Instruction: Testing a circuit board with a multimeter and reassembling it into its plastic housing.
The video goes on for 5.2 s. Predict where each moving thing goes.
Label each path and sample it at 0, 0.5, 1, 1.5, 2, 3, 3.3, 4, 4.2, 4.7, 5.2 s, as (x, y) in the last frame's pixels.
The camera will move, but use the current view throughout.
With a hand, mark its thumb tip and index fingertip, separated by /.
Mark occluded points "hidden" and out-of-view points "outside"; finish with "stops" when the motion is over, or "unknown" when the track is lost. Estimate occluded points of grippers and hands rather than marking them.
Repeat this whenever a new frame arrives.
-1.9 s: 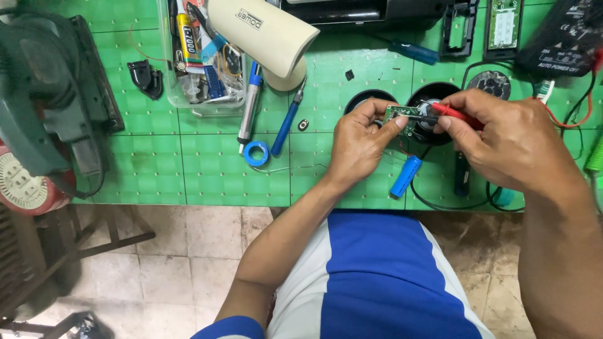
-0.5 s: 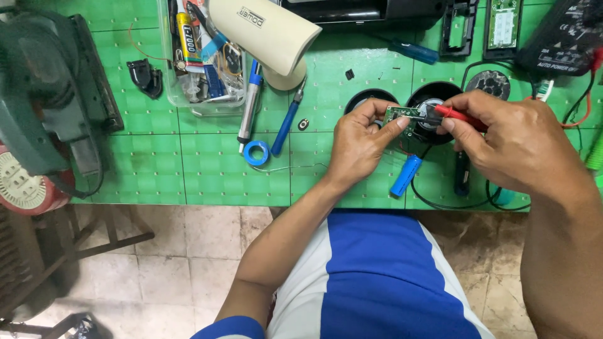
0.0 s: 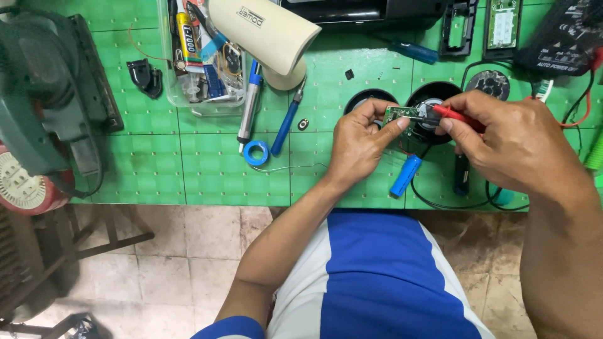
red and black multimeter probes: (455, 117) (455, 119) (453, 110) (451, 114) (445, 118) stops
right hand: (450, 121)/(445, 115) (449, 124)/(443, 116) (450, 117)/(443, 94) (433, 109)/(421, 95) (426, 114)/(415, 107) stops

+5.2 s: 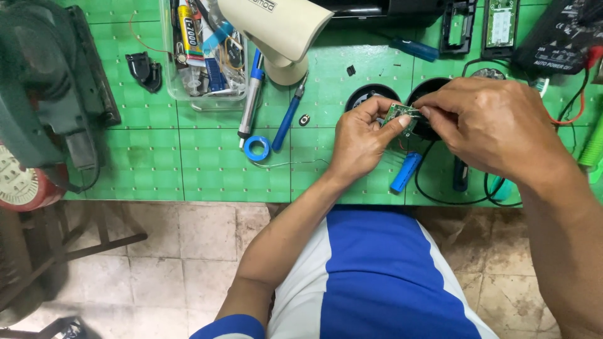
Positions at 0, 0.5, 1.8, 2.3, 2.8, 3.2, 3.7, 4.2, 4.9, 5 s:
right hand: (427, 109)/(419, 100) (425, 109)/(417, 100) (425, 109)/(419, 104) (423, 112)/(418, 104) (426, 109)/(419, 104) (426, 107)/(420, 104) (425, 108)/(420, 105) (425, 107)/(419, 105) (433, 119)/(435, 100) (433, 118)/(436, 99)

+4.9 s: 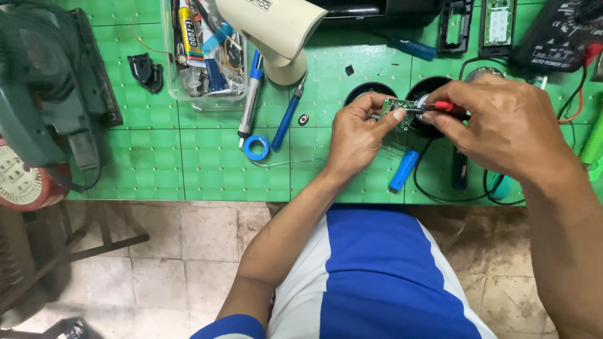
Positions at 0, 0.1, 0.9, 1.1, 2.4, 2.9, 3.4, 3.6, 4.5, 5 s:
red and black multimeter probes: (449, 109) (449, 109) (448, 129) (446, 131) (446, 137) (445, 132) (446, 132) (447, 132) (448, 131) (440, 122)
right hand: (431, 117)/(433, 98) (432, 115)/(434, 97) (432, 129)/(437, 122) (430, 129)/(435, 123) (430, 128)/(436, 125) (435, 129)/(436, 123) (437, 132)/(437, 123) (433, 131)/(436, 122) (435, 131)/(434, 120) (425, 113)/(431, 107)

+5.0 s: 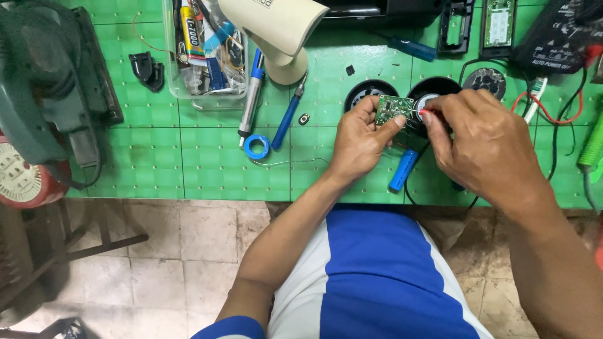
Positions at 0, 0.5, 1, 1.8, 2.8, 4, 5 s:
red and black multimeter probes: (441, 122) (435, 124) (434, 123) (444, 119) (431, 143) stops
left hand: (404, 118)/(396, 115) (405, 118)/(398, 114) (404, 118)/(397, 115) (388, 112)/(392, 105) (387, 113)/(390, 107) (406, 133)/(396, 88) (397, 128)/(395, 95)
right hand: (426, 113)/(432, 107) (419, 115)/(426, 111) (420, 114)/(422, 108) (433, 128)/(436, 112) (418, 138)/(421, 133) (420, 135)/(433, 131) (423, 136)/(434, 134)

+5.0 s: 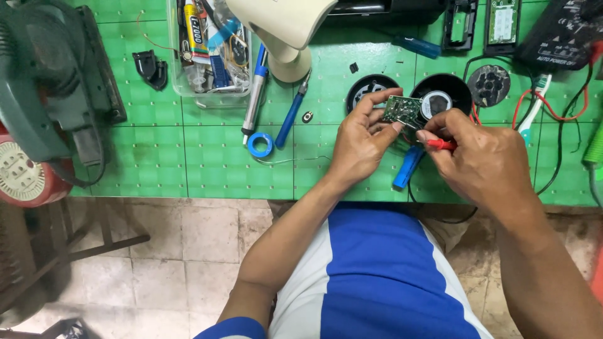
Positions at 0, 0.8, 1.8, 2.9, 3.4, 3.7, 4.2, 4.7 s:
left hand: (402, 126)/(400, 92) (409, 130)/(395, 86) (410, 129)/(387, 104) (412, 132)/(385, 110) (413, 134)/(384, 104) (414, 133)/(390, 100) (415, 130)/(390, 97) (411, 129)/(389, 97)

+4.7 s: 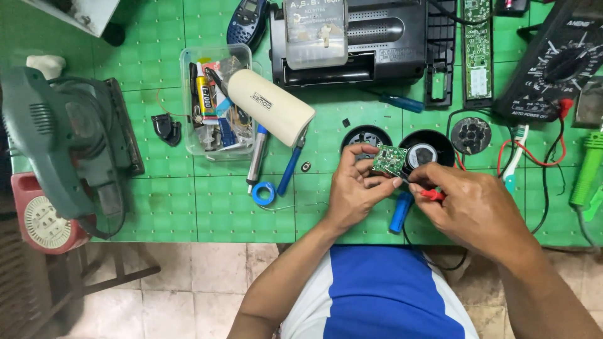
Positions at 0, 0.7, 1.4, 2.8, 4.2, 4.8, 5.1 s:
red and black multimeter probes: (431, 194) (430, 195) (433, 199) (435, 200) (426, 209) stops
left hand: (398, 183)/(377, 153) (399, 184)/(377, 155) (398, 183)/(378, 154) (398, 183)/(380, 155) (388, 174)/(382, 156) (397, 185)/(383, 156) (396, 183)/(383, 155)
right hand: (419, 193)/(415, 182) (418, 194)/(417, 183) (421, 201)/(420, 185) (427, 207)/(422, 184) (417, 203)/(412, 191) stops

